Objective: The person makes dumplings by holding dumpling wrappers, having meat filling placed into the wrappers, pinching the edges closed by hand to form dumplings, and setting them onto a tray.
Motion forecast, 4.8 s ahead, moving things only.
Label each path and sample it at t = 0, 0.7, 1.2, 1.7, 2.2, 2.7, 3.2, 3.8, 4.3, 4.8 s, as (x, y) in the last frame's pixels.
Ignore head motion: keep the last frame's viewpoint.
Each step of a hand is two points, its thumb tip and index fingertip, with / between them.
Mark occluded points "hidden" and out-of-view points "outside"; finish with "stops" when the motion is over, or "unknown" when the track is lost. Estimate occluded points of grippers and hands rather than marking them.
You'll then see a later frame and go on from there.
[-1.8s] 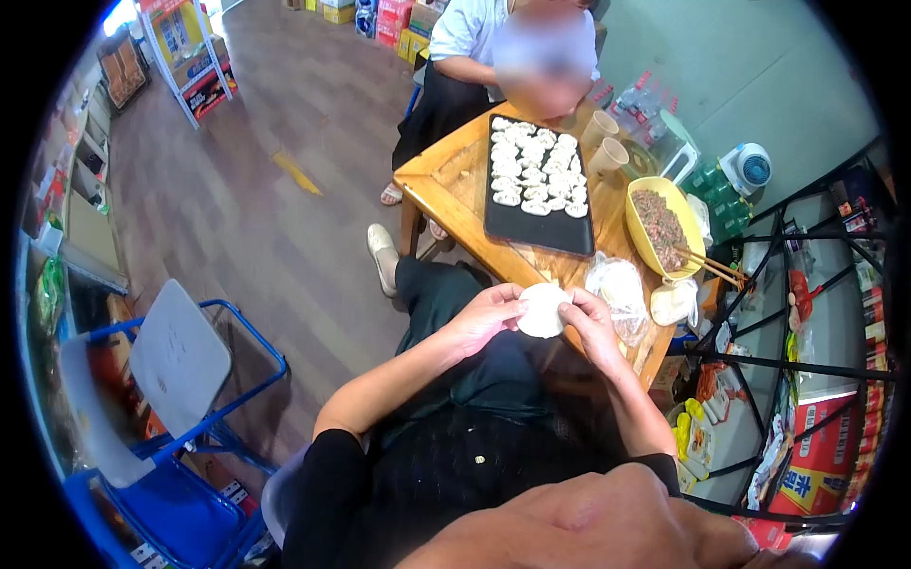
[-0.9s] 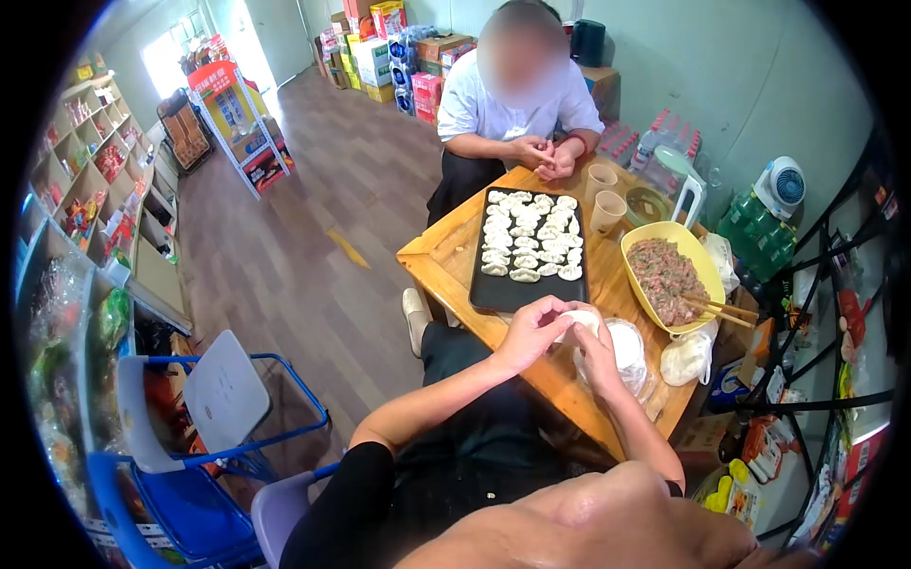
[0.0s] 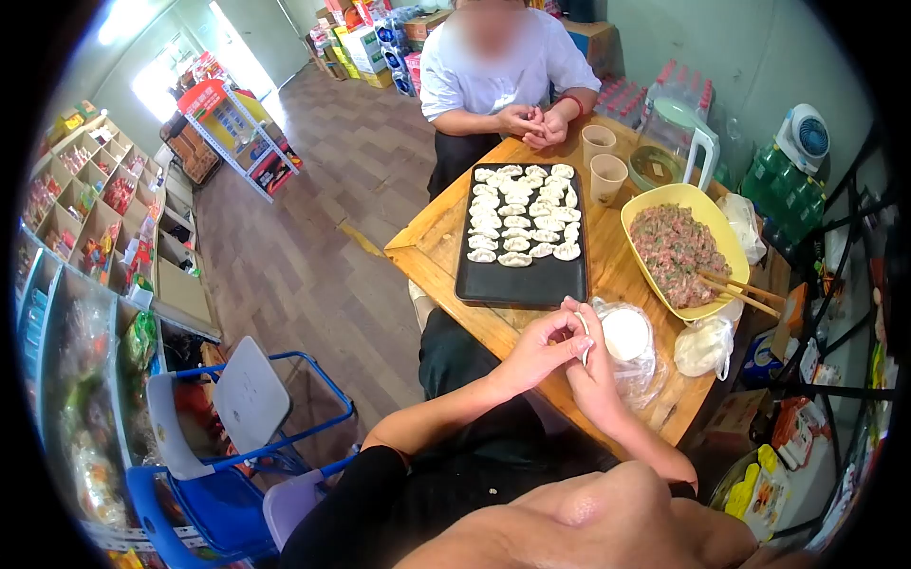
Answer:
round white dumpling wrapper: (584, 336) (575, 336) (573, 336) (570, 336) (575, 331) (574, 335) (543, 336) (563, 347) (567, 338) (549, 335)
round white dumpling wrapper: (584, 336) (575, 336) (573, 336) (570, 336) (575, 331) (574, 335) (543, 336) (563, 347) (565, 338) (547, 335)
left hand: (586, 341)/(584, 344) (580, 344)/(575, 344) (574, 340)/(571, 343) (571, 341)/(569, 343) (575, 353)/(574, 343) (574, 352)/(572, 350) (527, 314)/(541, 315) (538, 337)/(536, 336) (553, 339)/(554, 343) (545, 337)/(547, 340)
right hand: (571, 351)/(578, 302) (566, 351)/(575, 304) (566, 355)/(572, 304) (565, 355)/(570, 304) (562, 351)/(575, 304) (561, 354)/(574, 304) (565, 341)/(564, 306) (575, 334)/(566, 327) (561, 340)/(560, 336) (554, 353)/(553, 344)

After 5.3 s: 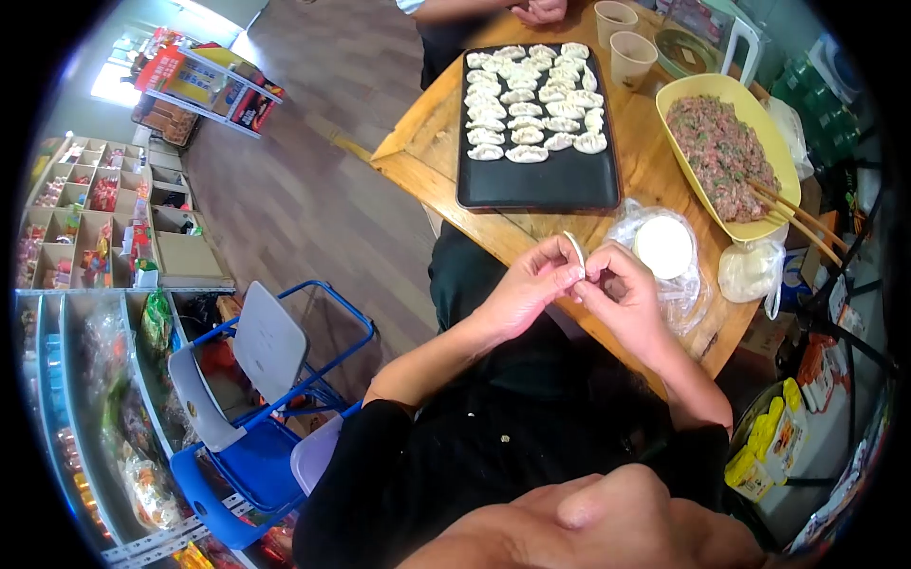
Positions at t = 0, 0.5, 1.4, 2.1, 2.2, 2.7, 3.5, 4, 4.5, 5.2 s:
round white dumpling wrapper: (578, 253) (581, 257) (575, 255) (568, 260) (569, 262) (579, 267) (571, 255) (567, 266) (567, 270) (573, 278)
round white dumpling wrapper: (576, 253) (579, 257) (574, 255) (567, 260) (568, 262) (575, 265) (567, 255) (564, 266) (564, 270) (570, 278)
left hand: (580, 267)/(576, 267) (577, 267)/(579, 269) (575, 267)/(572, 264) (571, 278)/(567, 276) (573, 279)/(569, 276) (574, 273)/(571, 271) (557, 266)/(555, 262) (559, 274)/(558, 271) (558, 262)/(555, 262) (565, 272)/(563, 268)
right hand: (577, 288)/(590, 281) (581, 286)/(591, 282) (576, 281)/(581, 276) (576, 282)/(583, 276) (579, 282)/(584, 275) (589, 270)/(590, 271) (593, 254)/(585, 260) (581, 262)/(587, 271) (576, 268)/(578, 275) (578, 269)/(588, 276)

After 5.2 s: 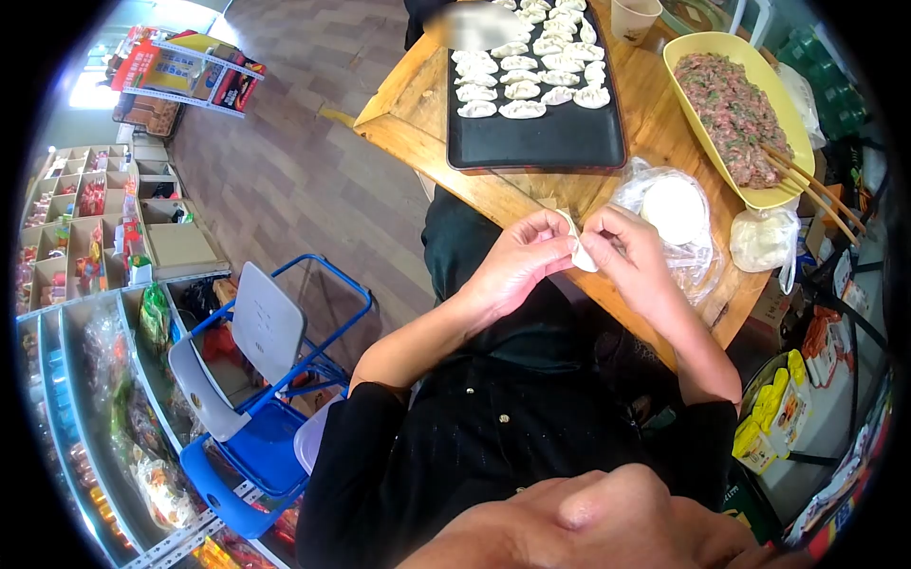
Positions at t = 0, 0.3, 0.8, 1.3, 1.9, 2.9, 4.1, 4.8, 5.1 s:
round white dumpling wrapper: (579, 245) (585, 236) (580, 202) (706, 175) (712, 197) (725, 220) (591, 259) (611, 242) (690, 165)
round white dumpling wrapper: (576, 245) (582, 237) (575, 201) (542, 166) (652, 214) (644, 205) (683, 224) stops
left hand: (571, 239)/(568, 234) (583, 248)/(579, 241) (539, 207)/(550, 198) (510, 169)/(538, 144) (648, 218)/(657, 174) (650, 188)/(656, 175) (564, 205)/(627, 217) (604, 189)/(660, 198) (680, 126)/(726, 148)
right hand: (585, 235)/(596, 242) (586, 239)/(598, 240) (619, 204)/(606, 208) (753, 189)/(728, 165) (758, 194)/(740, 179) (759, 209)/(766, 173) (619, 254)/(615, 226) (815, 244)/(817, 226) (827, 164)/(816, 155)

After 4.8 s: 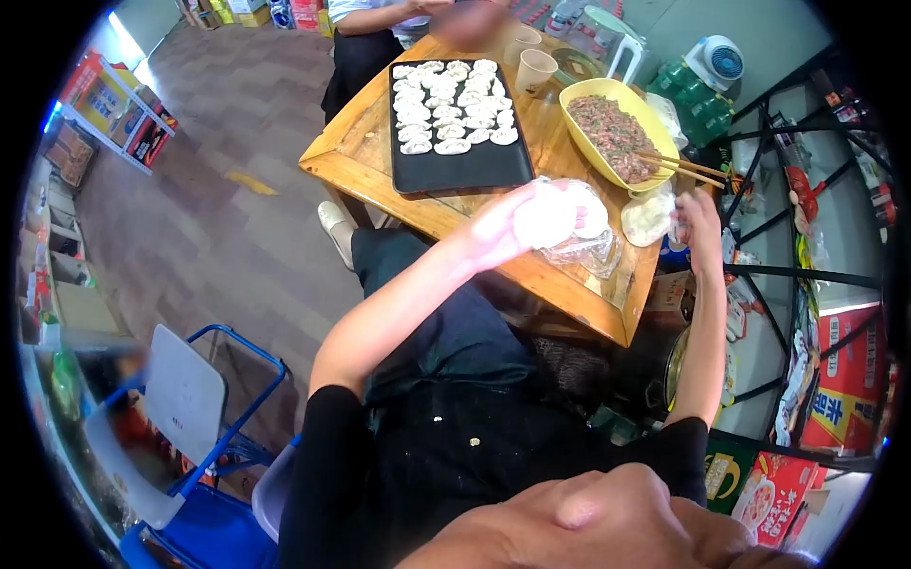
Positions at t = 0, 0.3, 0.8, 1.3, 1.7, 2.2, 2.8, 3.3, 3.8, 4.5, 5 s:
round white dumpling wrapper: (545, 218) (588, 161) (592, 183) (577, 177) (572, 168) (571, 167) (570, 168) (570, 169) (570, 169) (575, 174) (576, 211)
pair of wooden chopsticks: (686, 168) (681, 154) (668, 144) (688, 178) (678, 155) (671, 159) (668, 158) (665, 154) (669, 161) (675, 173) (647, 217)
dollop of meat filling: hidden hidden hidden hidden hidden hidden hidden hidden hidden (625, 140) (569, 203)
left hand: (538, 177)/(572, 184) (581, 135)/(611, 147) (591, 161)/(617, 170) (570, 149)/(599, 163) (558, 133)/(594, 154) (540, 128)/(592, 150) unknown
right hand: (687, 195)/(686, 188) (685, 144)/(677, 143) (654, 137)/(653, 129) (684, 173)/(685, 163) (686, 154)/(682, 148) (685, 160)/(677, 154) (687, 159)/(678, 152) (684, 155)/(676, 148) (696, 163)/(688, 156) (706, 181)/(697, 170) (692, 216)/(684, 198)

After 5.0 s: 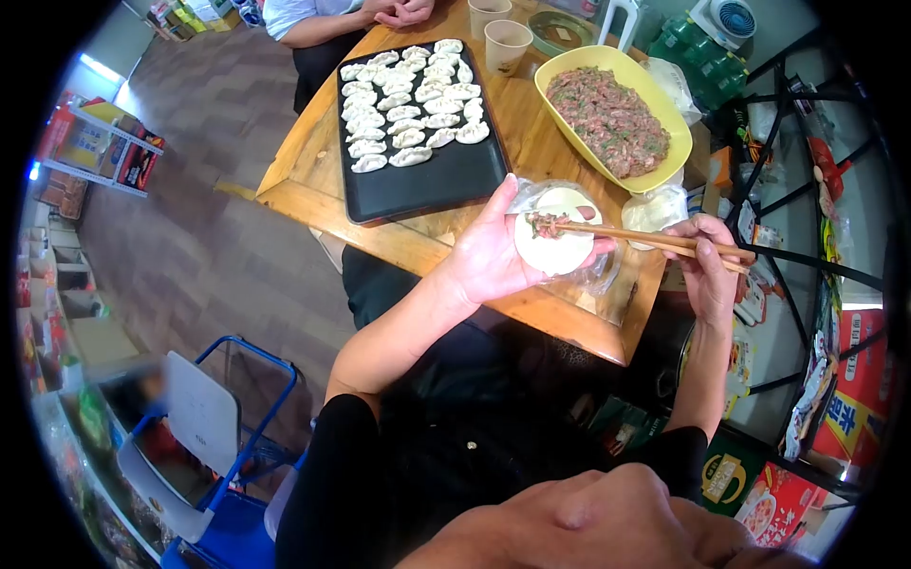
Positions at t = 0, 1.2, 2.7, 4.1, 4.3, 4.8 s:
round white dumpling wrapper: (554, 238) hidden (482, 346) (536, 380) (541, 390) (537, 409)
pair of wooden chopsticks: (648, 239) (652, 333) (606, 342) (692, 167) stops
dollop of meat filling: (547, 225) hidden (481, 342) (537, 379) (541, 389) (528, 399)
right hand: (706, 242)/(696, 214) (735, 364)/(719, 334) (683, 343)/(663, 324) (567, 335)/(502, 334) (574, 349)/(505, 338) (581, 363)/(517, 357)

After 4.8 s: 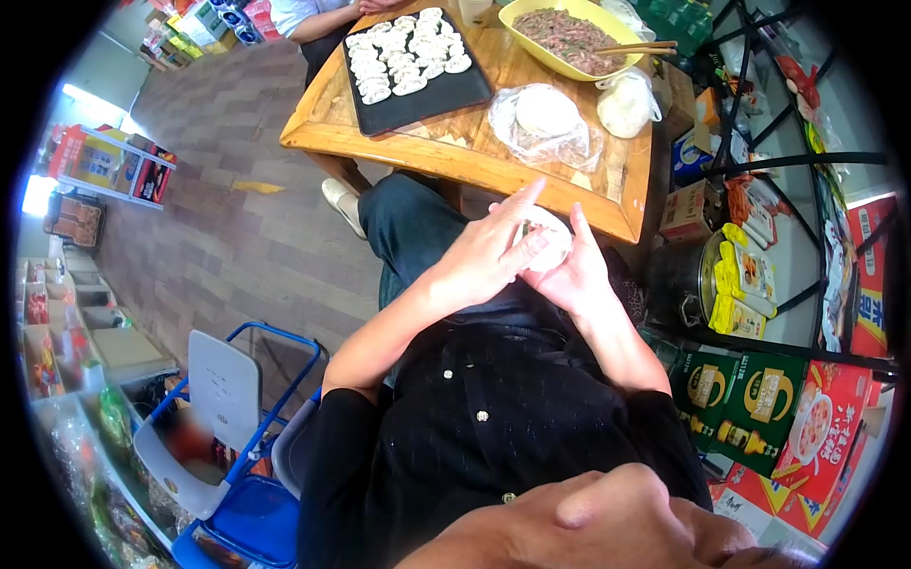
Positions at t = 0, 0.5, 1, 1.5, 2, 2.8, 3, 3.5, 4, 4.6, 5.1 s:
round white dumpling wrapper: (544, 240) (510, 234) (453, 210) (451, 187) (483, 142) (519, 116) (517, 113) (517, 95) (509, 108) (513, 101) (516, 101)
dollop of meat filling: (532, 230) (506, 231) (451, 209) (452, 188) (480, 139) (519, 116) (517, 113) (517, 94) (506, 106) (513, 99) (516, 98)
left hand: (547, 237)/(539, 185) (485, 238)/(497, 210) (438, 245)/(435, 199) (438, 212)/(427, 155) (480, 177)/(496, 133) outside/(484, 3) (511, 1)/(479, 5) outside (510, 99)/(504, 86) (487, 109)/(487, 88) (497, 144)/(511, 118)
right hand: (579, 203)/(516, 199) (532, 175)/(473, 196) (473, 149)/(419, 181) (465, 127)/(412, 162) (497, 91)/(449, 114) (521, 69)/(470, 94) (523, 68)/(473, 90) (539, 57)/(487, 61) (530, 67)/(481, 78) (535, 61)/(485, 73) (532, 63)/(487, 71)

